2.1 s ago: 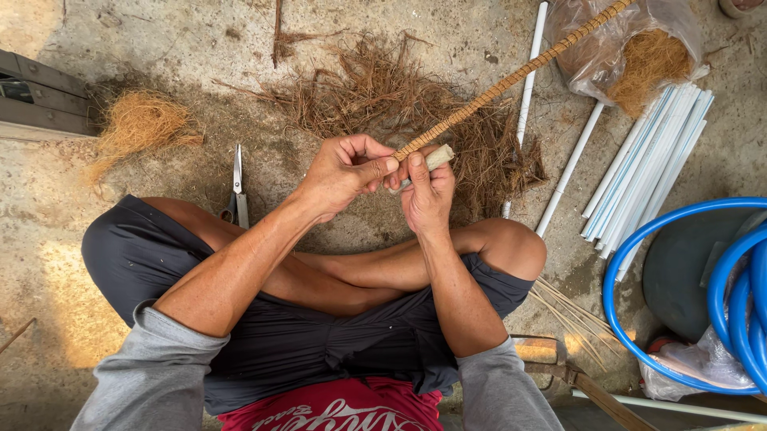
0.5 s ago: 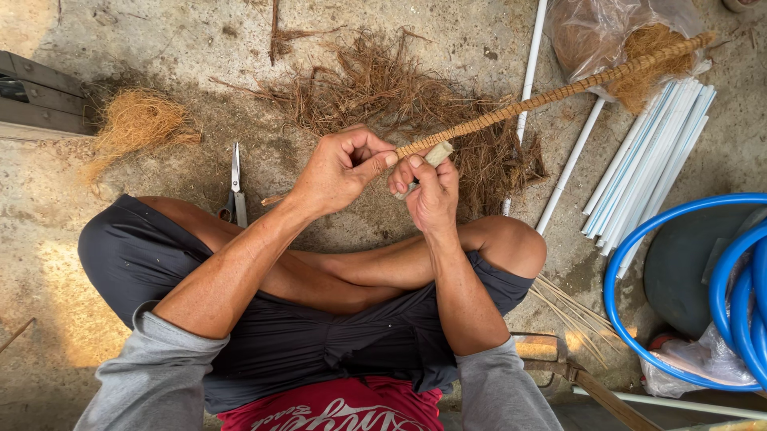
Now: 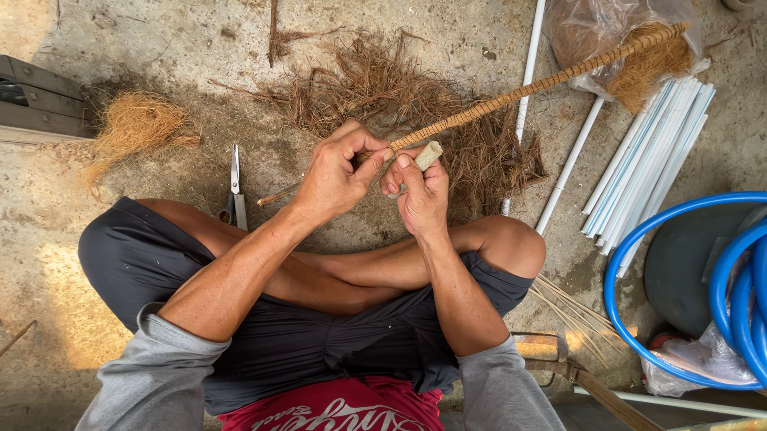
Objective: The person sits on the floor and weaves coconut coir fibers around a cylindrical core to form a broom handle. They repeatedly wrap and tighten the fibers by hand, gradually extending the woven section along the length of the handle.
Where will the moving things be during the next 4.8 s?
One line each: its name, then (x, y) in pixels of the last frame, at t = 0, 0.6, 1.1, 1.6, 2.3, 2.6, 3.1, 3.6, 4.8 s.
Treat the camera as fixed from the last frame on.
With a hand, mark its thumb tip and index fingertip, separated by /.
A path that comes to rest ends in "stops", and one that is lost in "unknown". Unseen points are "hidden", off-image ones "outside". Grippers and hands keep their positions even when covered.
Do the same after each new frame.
coir-wrapped wooden stick: (473, 113) (475, 131) (475, 126) (476, 112) (478, 109) (473, 113) (464, 133) (479, 107) (475, 95)
left hand: (385, 154)/(383, 150) (392, 166)/(390, 165) (393, 168)/(401, 150) (401, 160)/(408, 161) (391, 156)/(394, 151) (387, 155)/(387, 147) (388, 165)/(391, 157) (400, 167)/(405, 162) (391, 149)/(393, 153)

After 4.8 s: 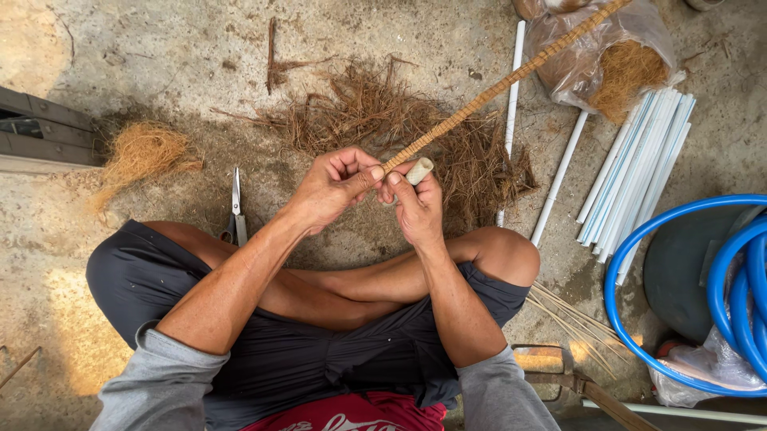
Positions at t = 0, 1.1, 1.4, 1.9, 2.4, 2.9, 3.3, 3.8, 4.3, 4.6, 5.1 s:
coir-wrapped wooden stick: (461, 115) (469, 127) (459, 109) (432, 106) (434, 109) (453, 112) (450, 93) (460, 109) (473, 110) (478, 117) (480, 130)
pale tube spool of dark thread: (416, 175) (418, 172) (414, 167) (402, 161) (404, 162) (415, 173) (416, 172) (411, 172) (411, 174) (411, 174) (418, 180)
left hand: (385, 167)/(386, 172) (388, 173)/(391, 174) (385, 173)/(385, 173) (383, 168)/(381, 170) (383, 164)/(382, 173) (381, 167)/(376, 174) (370, 158)/(366, 164) (380, 165)/(381, 162) (383, 167)/(388, 156) (383, 168)/(385, 160) (389, 178)/(391, 174)
right hand: (394, 173)/(390, 169) (396, 165)/(391, 168) (392, 163)/(385, 162) (381, 158)/(376, 160) (383, 157)/(376, 159) (392, 170)/(393, 169) (393, 171)/(391, 166) (390, 169)/(386, 160) (389, 170)/(383, 163) (391, 171)/(385, 163) (396, 171)/(396, 171)

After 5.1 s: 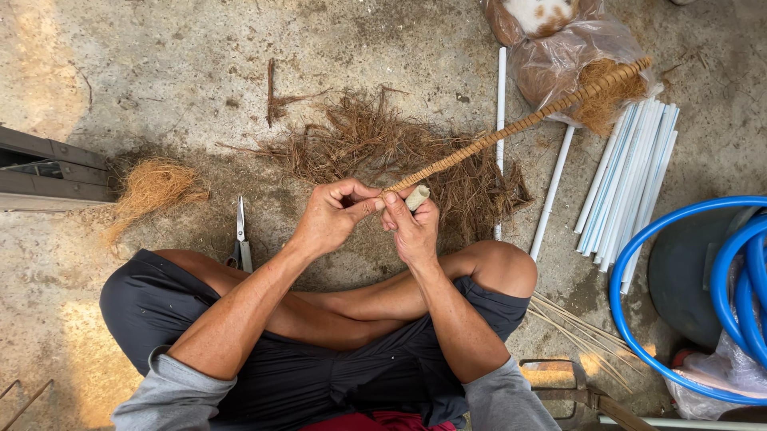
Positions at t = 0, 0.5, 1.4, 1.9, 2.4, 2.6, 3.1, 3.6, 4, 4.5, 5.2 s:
coir-wrapped wooden stick: (467, 151) (459, 132) (460, 131) (458, 142) (435, 137) (433, 133) (455, 132) (465, 143) (460, 133) (449, 130) (435, 122)
left hand: (385, 200)/(387, 196) (379, 195)/(378, 204) (376, 189)/(375, 183) (384, 194)/(383, 189) (378, 189)/(377, 201) (378, 190)/(377, 199) (379, 190)/(381, 185) (380, 193)/(376, 188) (383, 192)/(385, 190) (379, 193)/(382, 200) (374, 184)/(378, 180)
right hand: (392, 193)/(391, 193) (393, 194)/(391, 189) (380, 194)/(375, 189) (389, 189)/(389, 187) (390, 191)/(384, 185) (391, 192)/(385, 188) (387, 191)/(383, 187) (385, 193)/(383, 187) (391, 190)/(391, 187) (390, 192)/(387, 186) (383, 190)/(380, 188)

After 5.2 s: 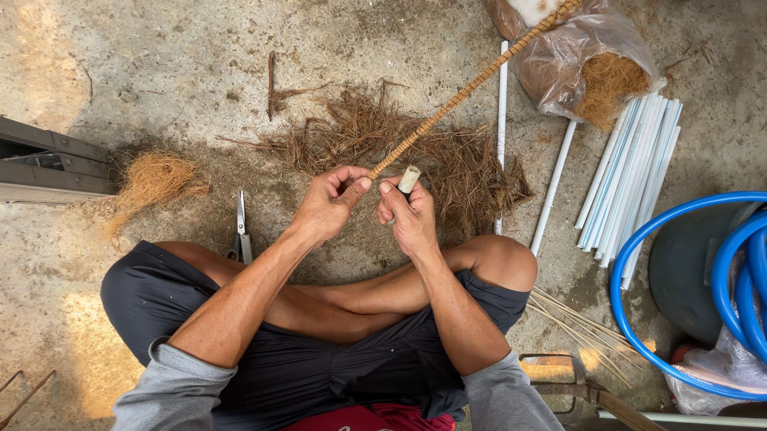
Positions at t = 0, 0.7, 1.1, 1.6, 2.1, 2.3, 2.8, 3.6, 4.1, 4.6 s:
coir-wrapped wooden stick: (437, 116) (442, 129) (450, 150) (445, 138) (438, 139) (442, 137) (449, 137) stops
pale tube spool of dark thread: (406, 183) (403, 187) (411, 192) (418, 188) stops
left hand: (375, 178)/(379, 174) (372, 185)/(372, 180) (380, 195)/(380, 192) (374, 191)/(385, 173) (379, 188)/(389, 195) (370, 190)/(385, 190) (376, 212)/(384, 196) (381, 202)/(388, 191) (376, 195)/(388, 187) (379, 193)/(390, 194)
right hand: (385, 184)/(381, 182) (380, 185)/(375, 187) (387, 186)/(390, 190) (397, 182)/(400, 183) (395, 185)/(397, 184) (397, 184)/(397, 185) (404, 183)/(406, 186) (400, 186)/(403, 184) stops

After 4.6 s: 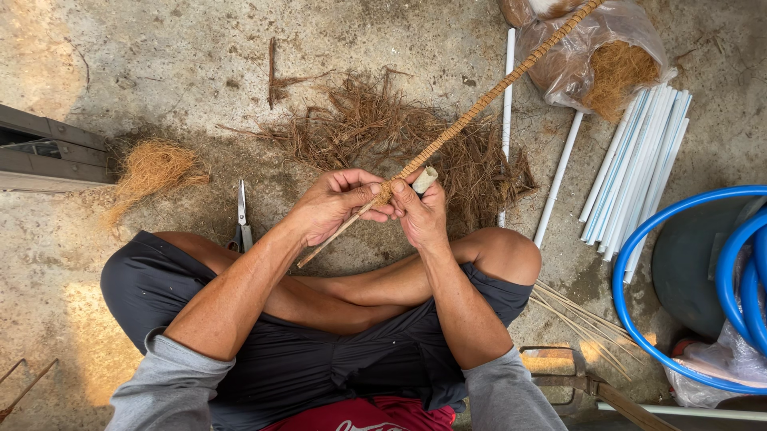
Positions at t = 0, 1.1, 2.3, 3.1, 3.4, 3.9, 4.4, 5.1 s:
coir-wrapped wooden stick: (455, 128) (458, 128) (460, 127) (466, 124) (453, 127) (474, 122) (464, 130) (441, 141)
left hand: (381, 183)/(392, 185) (381, 185)/(392, 183) (375, 186)/(389, 182) (384, 201)/(379, 191) (380, 205)/(378, 189) (388, 210)/(393, 199) (383, 186)/(393, 180) (389, 202)/(398, 199)
right hand: (399, 179)/(402, 178) (403, 182)/(404, 179) (401, 181)/(404, 180) (401, 175)/(404, 174) (392, 176)/(393, 177) (404, 172)/(408, 170) (406, 179)/(409, 178) (416, 190)/(413, 187)

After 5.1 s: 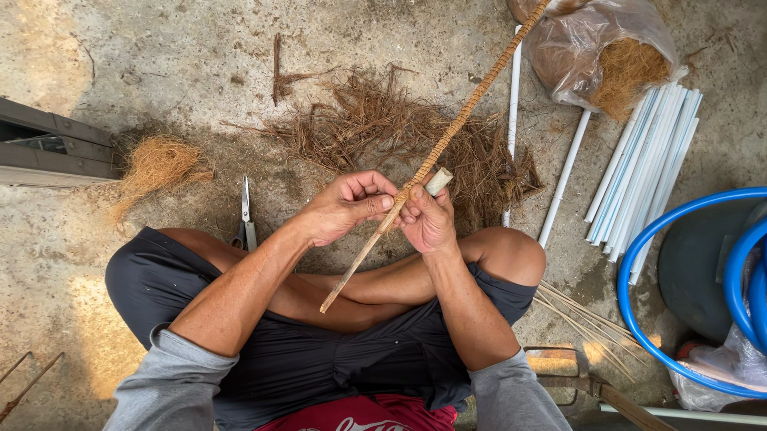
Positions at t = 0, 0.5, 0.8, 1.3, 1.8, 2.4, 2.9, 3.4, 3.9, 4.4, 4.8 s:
coir-wrapped wooden stick: (446, 138) (462, 133) (460, 133) (444, 152) (439, 163) (449, 148) (573, 75) (573, 90) (568, 97) (562, 106) (570, 85)
pale tube spool of dark thread: (436, 183) (439, 183) (441, 184) (440, 185) (435, 191) (444, 176) (485, 132) (469, 136) (484, 138) (454, 147) (464, 142)
left hand: (394, 199)/(402, 196) (396, 191)/(401, 186) (390, 193)/(402, 184) (393, 212)/(400, 185) (397, 200)/(401, 179) (395, 190)/(393, 169) (385, 180)/(385, 168) (404, 120)/(402, 106) (387, 147)/(386, 148) (383, 133)/(389, 142) (383, 142)/(403, 155)
right hand: (420, 187)/(418, 184) (423, 183)/(424, 181) (424, 184)/(423, 183) (427, 181)/(425, 184) (421, 186)/(420, 183) (427, 172)/(425, 172) (461, 115)/(454, 127) (445, 118)/(439, 133) (465, 118)/(454, 132) (426, 126)/(424, 141) (443, 123)/(434, 138)

